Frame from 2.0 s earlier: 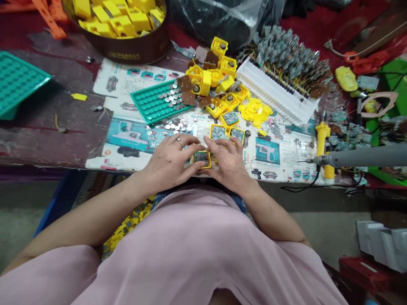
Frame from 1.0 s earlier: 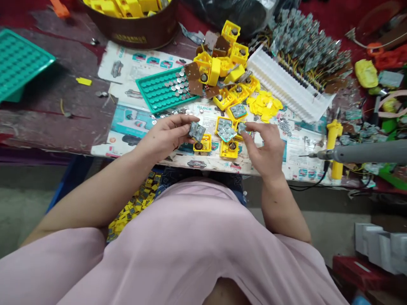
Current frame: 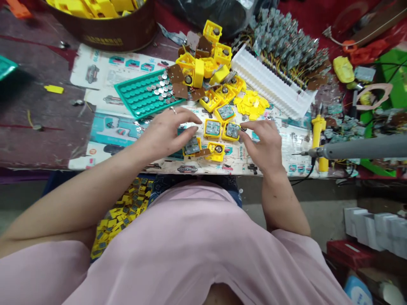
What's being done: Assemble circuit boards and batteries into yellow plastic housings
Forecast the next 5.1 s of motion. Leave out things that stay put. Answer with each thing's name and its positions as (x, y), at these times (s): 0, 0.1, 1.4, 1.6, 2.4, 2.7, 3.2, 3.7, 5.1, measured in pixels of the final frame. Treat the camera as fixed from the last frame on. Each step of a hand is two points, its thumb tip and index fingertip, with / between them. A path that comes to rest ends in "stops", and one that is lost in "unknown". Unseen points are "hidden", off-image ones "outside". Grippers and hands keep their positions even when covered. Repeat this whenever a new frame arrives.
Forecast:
yellow housing with circuit board: (225, 113) (225, 113) (225, 113) (225, 113) (225, 113) (225, 113) (225, 113) (227, 114) (229, 77)
left hand: (198, 129)/(202, 127) (210, 130)/(212, 125) (211, 132)/(212, 125) (209, 128)/(208, 129) (208, 112)/(211, 115) (201, 125)/(205, 124) (202, 147)/(206, 142) (199, 144)/(210, 142) (199, 15)/(202, 16)
right hand: (237, 133)/(236, 127) (232, 134)/(235, 122) (229, 142)/(226, 130) (230, 142)/(226, 133) (246, 126)/(233, 114) (239, 147)/(227, 138) (238, 139)/(228, 127) (226, 118)/(232, 108) (227, 87)/(229, 74)

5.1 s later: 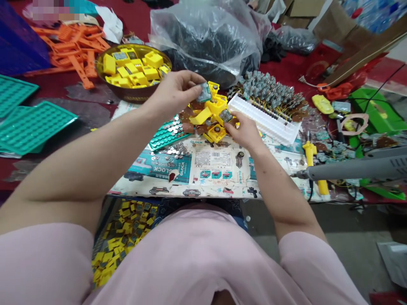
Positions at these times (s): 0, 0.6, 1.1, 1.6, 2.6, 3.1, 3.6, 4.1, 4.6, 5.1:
yellow soldering gun: (310, 154) (310, 154) (310, 154) (310, 154) (310, 154) (310, 154) (310, 154) (313, 152) (324, 165) (402, 211)
yellow housing with brown board: hidden hidden hidden hidden (159, 125) (200, 164) (209, 172) (211, 172) (214, 177) (210, 177)
left hand: (202, 89)/(205, 86) (212, 116)/(217, 105) (195, 121)/(205, 107) (104, 68)/(99, 47) (147, 129)/(171, 128) (199, 172)/(203, 154) (206, 179)/(209, 165) (212, 179)/(213, 168) (215, 182)/(217, 170) (231, 198)/(238, 190)
right hand: (225, 124)/(226, 114) (224, 128)/(224, 115) (221, 128)/(224, 115) (227, 147)/(230, 132) (208, 166)/(204, 157) (228, 171)/(223, 166) (295, 182)/(295, 175) (316, 172)/(317, 170) (321, 167)/(319, 169) (306, 228)/(330, 219)

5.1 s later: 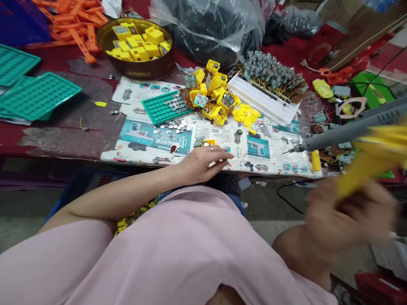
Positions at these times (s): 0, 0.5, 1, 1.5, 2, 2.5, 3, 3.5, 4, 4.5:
yellow soldering gun: (375, 152) (253, 126) (265, 140) (265, 150) (227, 140) (252, 144) (253, 180) (238, 179) (236, 178) (267, 164)
yellow housing with brown board: (209, 144) (209, 144) (209, 144) (206, 144) (214, 147) (213, 150) (215, 152) (216, 150) (216, 149) (212, 149)
left hand: (227, 161)/(234, 157) (254, 117)/(258, 121) (254, 150)/(259, 146) (202, 147)/(198, 145) (207, 146)/(204, 147) (214, 149)/(209, 147) (211, 146)/(212, 147) (211, 147)/(211, 146) (211, 148)/(210, 148) (212, 157)/(212, 140)
right hand: (293, 179)/(314, 168) (233, 184)/(232, 178) (269, 149)/(279, 122) (246, 160)/(252, 142) (206, 156)/(211, 140) (240, 166)/(244, 139) (244, 179)/(254, 163) (227, 177)/(236, 177) (224, 176)/(233, 177) (248, 171)/(259, 147)

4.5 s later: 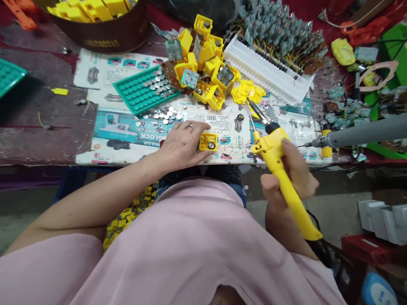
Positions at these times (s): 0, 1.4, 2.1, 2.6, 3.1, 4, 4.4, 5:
yellow soldering gun: (279, 163) (259, 134) (251, 130) (257, 127) (275, 121) (258, 115) (257, 114) (257, 119)
yellow housing with brown board: (208, 142) (208, 134) (204, 130) (198, 127) (145, 124) (77, 118) (83, 120) (78, 119)
left hand: (209, 151)/(208, 130) (204, 133)/(206, 121) (199, 118)/(209, 127) (192, 111)/(205, 122) (139, 116)/(158, 118) (63, 116)/(90, 107) (72, 120)/(94, 111) (65, 115)/(86, 110)
right hand: (254, 172)/(267, 141) (238, 138)/(241, 122) (223, 140)/(231, 128) (235, 135)/(239, 124) (262, 130)/(256, 121) (243, 125)/(244, 117) (240, 124)/(242, 115) (237, 128)/(239, 122)

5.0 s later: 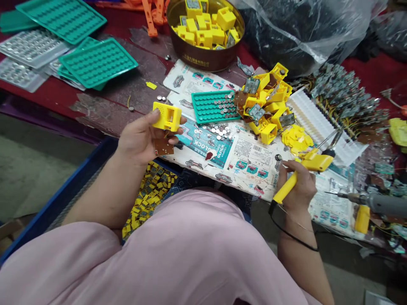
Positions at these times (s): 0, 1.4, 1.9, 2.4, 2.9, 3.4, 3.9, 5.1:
yellow soldering gun: (305, 168) (299, 168) (299, 167) (298, 170) (300, 169) (299, 171) (298, 170) (274, 163)
yellow housing with number sticker: hidden hidden (230, 73) (250, 134) (252, 139) (244, 156) (241, 147) (226, 133)
left hand: (160, 112)/(175, 113) (211, 35)/(209, 26) (230, 65)/(229, 64) (252, 130)/(241, 123) (252, 134)/(248, 131) (238, 172)/(249, 150) (240, 152)/(244, 133) (217, 127)/(233, 136)
right hand: (280, 167)/(284, 163) (280, 164)/(284, 159) (280, 163)/(281, 159) (281, 165)/(280, 161) (280, 165)/(280, 162) (282, 166)/(280, 163) (281, 166)/(279, 163) (251, 166)/(256, 158)

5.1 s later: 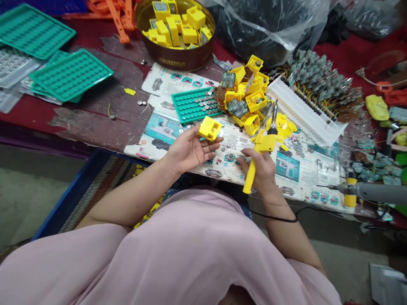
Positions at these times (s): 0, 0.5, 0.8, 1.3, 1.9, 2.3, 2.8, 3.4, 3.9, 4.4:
yellow soldering gun: (259, 152) (249, 150) (255, 152) (269, 160) (268, 162) (271, 163) (287, 165) (282, 167) stops
yellow housing with number sticker: (210, 129) (211, 132) (212, 134) (230, 155) (235, 160) (232, 158) (217, 146) (226, 150) stops
left hand: (200, 124)/(216, 130) (203, 127)/(216, 133) (208, 132)/(218, 134) (227, 165)/(231, 133) (230, 169)/(236, 138) (229, 169)/(236, 147) (219, 153)/(224, 138) (226, 164)/(223, 129) stops
right hand: (239, 158)/(242, 150) (232, 156)/(232, 151) (237, 156)/(239, 151) (240, 168)/(251, 157) (238, 171)/(252, 159) (244, 168)/(254, 159) (261, 166)/(269, 161) (257, 166)/(265, 162) (256, 166)/(262, 162) (256, 166)/(261, 163)

